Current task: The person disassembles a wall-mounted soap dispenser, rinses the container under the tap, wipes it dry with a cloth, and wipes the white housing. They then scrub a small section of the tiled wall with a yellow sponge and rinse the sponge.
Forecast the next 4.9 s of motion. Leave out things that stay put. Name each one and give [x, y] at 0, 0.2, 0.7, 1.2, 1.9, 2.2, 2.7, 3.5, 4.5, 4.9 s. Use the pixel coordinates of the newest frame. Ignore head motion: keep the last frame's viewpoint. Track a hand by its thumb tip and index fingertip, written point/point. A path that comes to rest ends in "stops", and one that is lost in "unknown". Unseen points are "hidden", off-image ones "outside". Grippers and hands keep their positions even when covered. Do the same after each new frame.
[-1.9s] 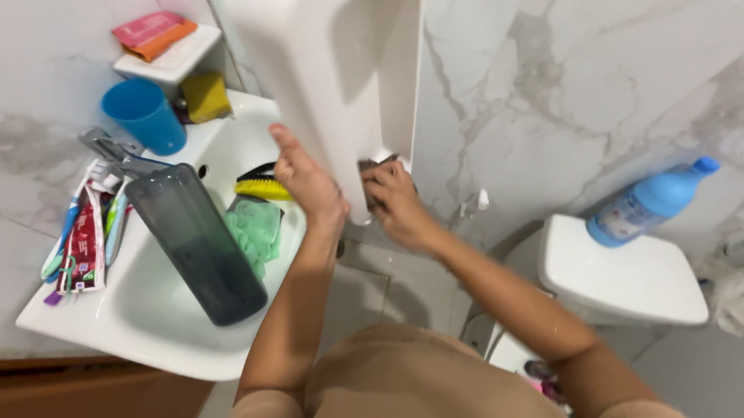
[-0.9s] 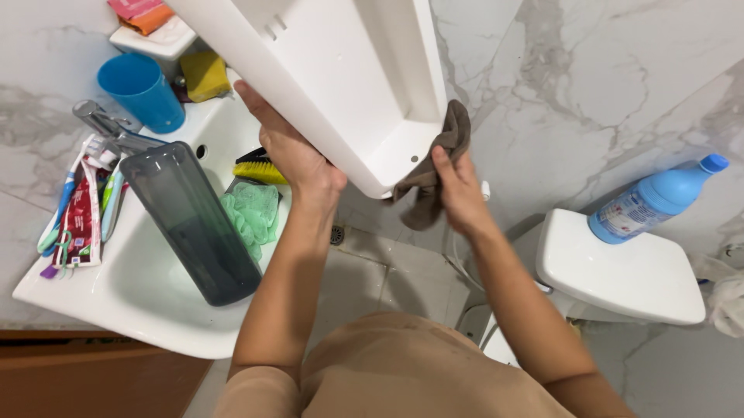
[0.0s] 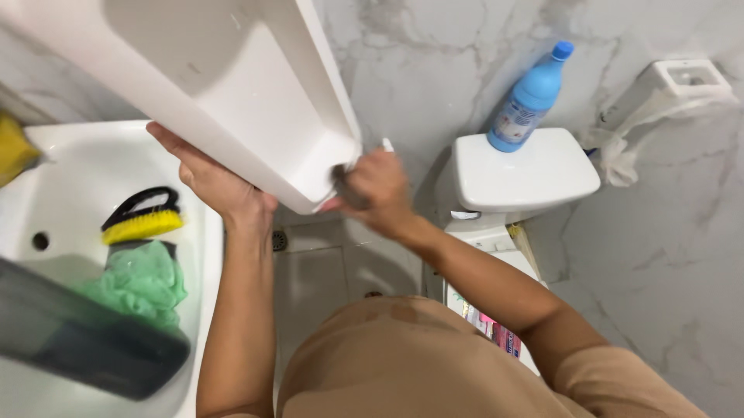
white dispenser housing: [221, 70] [292, 69] [229, 73] outside outside outside outside outside outside outside
dark translucent dispenser container: [76, 331] [76, 331] [76, 331] [76, 331] [4, 230] outside outside outside outside outside
brown cloth: [346, 186] [501, 170] [545, 170] hidden hidden hidden hidden hidden hidden hidden
left hand: [152, 135]/[210, 118] [225, 134]/[244, 111] [161, 145]/[216, 122] outside outside outside outside outside outside outside
right hand: [329, 209]/[353, 186] [505, 140]/[530, 141] [481, 147]/[515, 138] [107, 293]/[104, 233] [94, 152]/[48, 153] outside outside outside outside outside

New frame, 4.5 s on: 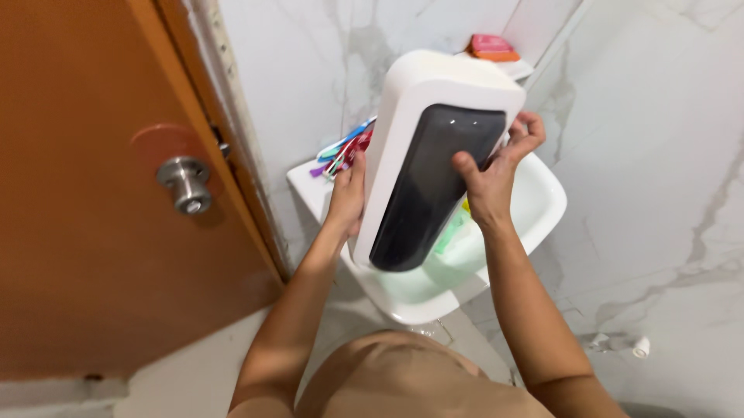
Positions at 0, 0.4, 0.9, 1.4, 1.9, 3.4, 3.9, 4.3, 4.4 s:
white dispenser housing: [413, 145] [421, 167] [430, 165] [421, 165] [420, 166] [421, 163] [428, 166] stops
dark translucent dispenser container: [432, 186] [426, 208] [439, 199] [440, 191] [438, 189] [451, 204] [460, 218] stops
left hand: [357, 153]/[382, 158] [409, 186]/[380, 107] [437, 169]/[410, 96] [429, 133]/[411, 92] [419, 116]/[410, 93] [418, 121]/[406, 95] [421, 134]/[408, 101] [427, 147]/[400, 101] [429, 157]/[390, 109]
right hand: [456, 156]/[522, 108] [413, 194]/[490, 112] [429, 180]/[486, 112] [403, 192]/[484, 141] [397, 191]/[485, 150] [428, 204]/[501, 180] [444, 231]/[506, 200] [458, 237]/[484, 198] [460, 233]/[489, 196]

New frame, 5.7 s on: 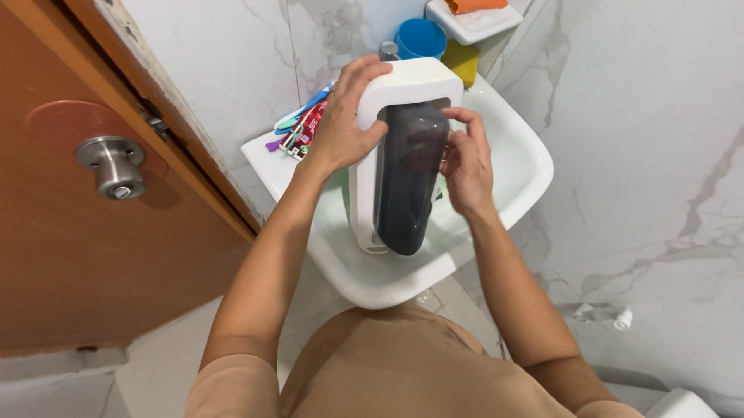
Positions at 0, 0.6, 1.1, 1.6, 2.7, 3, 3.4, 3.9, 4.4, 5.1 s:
white dispenser housing: [389, 139] [387, 144] [384, 146] [381, 151] [402, 212] [386, 215] [396, 230] [402, 229] [384, 228] [383, 223]
dark translucent dispenser container: [410, 174] [407, 174] [406, 176] [410, 175] [434, 218] [445, 223] [457, 245] [445, 240] [435, 234] [440, 227]
left hand: [379, 126]/[388, 69] [377, 124]/[385, 68] [376, 123]/[383, 69] [388, 83]/[371, 53] outside [369, 7]/outside [391, 40]/[374, 14] [380, 59]/[367, 43] [365, 63]/[353, 58] [385, 138]/[347, 75]
right hand: [453, 134]/[444, 113] [413, 103]/[428, 80] [410, 101]/[421, 74] [411, 81]/[428, 48] [458, 33]/outside [448, 57]/[475, 28] [467, 85]/[502, 68] [457, 83]/[463, 58] [424, 88]/[430, 69] [429, 93]/[430, 82]

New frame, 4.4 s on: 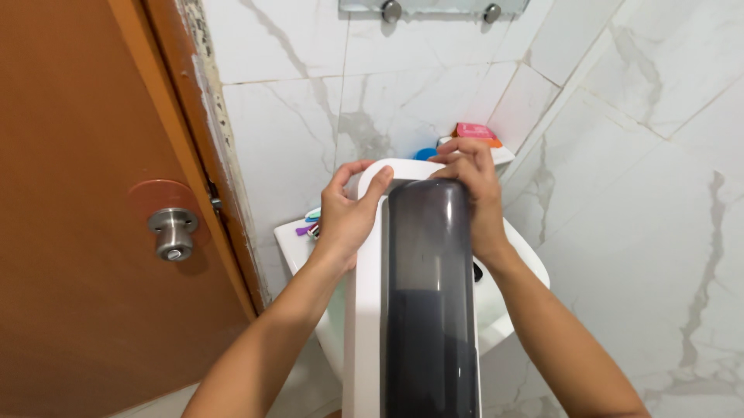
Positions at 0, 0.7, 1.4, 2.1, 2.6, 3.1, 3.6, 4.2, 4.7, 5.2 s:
white dispenser housing: [389, 290] [387, 292] [390, 275] [392, 241] [391, 237] [387, 244] [380, 236] [379, 236] [384, 237] [391, 231]
dark translucent dispenser container: [430, 300] [435, 300] [435, 281] [432, 251] [420, 252] [417, 259] [398, 255] stops
left hand: [389, 170]/[380, 166] [396, 222]/[371, 176] [401, 218]/[376, 163] [409, 210]/[392, 136] [398, 211]/[390, 148] [392, 214]/[386, 152] [395, 214]/[398, 169] [405, 227]/[399, 171] [409, 222]/[397, 171] [376, 208]/[362, 186]
right hand: [427, 190]/[432, 178] [431, 194]/[432, 187] [443, 188]/[446, 184] [436, 164]/[442, 134] [437, 169]/[438, 147] [431, 173]/[430, 152] [416, 189]/[408, 170] [408, 190]/[408, 167] [407, 189]/[410, 169] [430, 206]/[445, 181]

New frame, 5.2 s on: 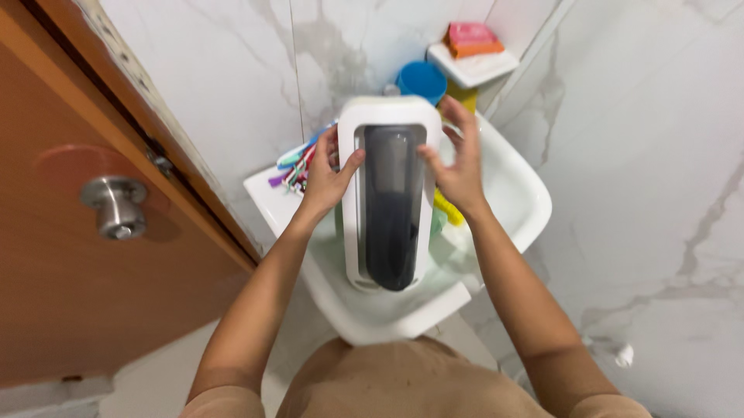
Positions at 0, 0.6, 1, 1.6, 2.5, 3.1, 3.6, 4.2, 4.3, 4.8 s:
white dispenser housing: [384, 180] [387, 156] [358, 146] [351, 140] [408, 103] [668, 31] outside [518, 85] [449, 105] [352, 156]
dark translucent dispenser container: [392, 203] [406, 186] [375, 162] [369, 150] [447, 129] [657, 59] outside [472, 96] [391, 108] [358, 212]
left hand: [364, 153]/[343, 125] [366, 161]/[360, 148] [332, 149]/[337, 146] [328, 153]/[312, 142] [384, 114]/[368, 88] outside outside [431, 45]/[415, 43] [370, 77]/[357, 75] [297, 182]/[294, 180]
right hand: [428, 146]/[447, 113] [459, 189]/[457, 180] [387, 228]/[401, 201] [344, 259]/[351, 222] [424, 204]/[462, 161] [704, 105]/[737, 67] outside [580, 115]/[550, 98] [507, 139]/[493, 140] [443, 165]/[437, 164]

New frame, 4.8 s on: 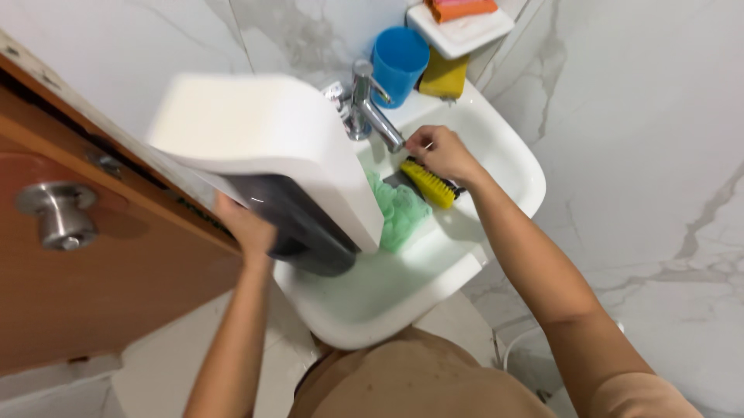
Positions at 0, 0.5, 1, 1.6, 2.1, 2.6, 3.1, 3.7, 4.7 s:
white dispenser housing: [285, 157] [280, 180] [280, 180] [356, 200] [731, 286] outside outside outside outside
dark translucent dispenser container: [291, 223] [284, 196] [284, 196] [364, 205] [693, 349] outside outside outside outside
yellow sponge: [444, 74] [430, 99] [406, 151] [423, 196] [721, 366] outside outside outside outside
left hand: [247, 177]/[245, 174] [242, 189]/[178, 177] [338, 104]/[321, 53] [296, 217]/[291, 216] [505, 258]/[475, 203] outside outside outside outside
right hand: [416, 148]/[411, 147] [419, 108]/[437, 74] [420, 142]/[398, 143] [439, 189]/[414, 181] [731, 392]/[680, 327] outside outside outside outside

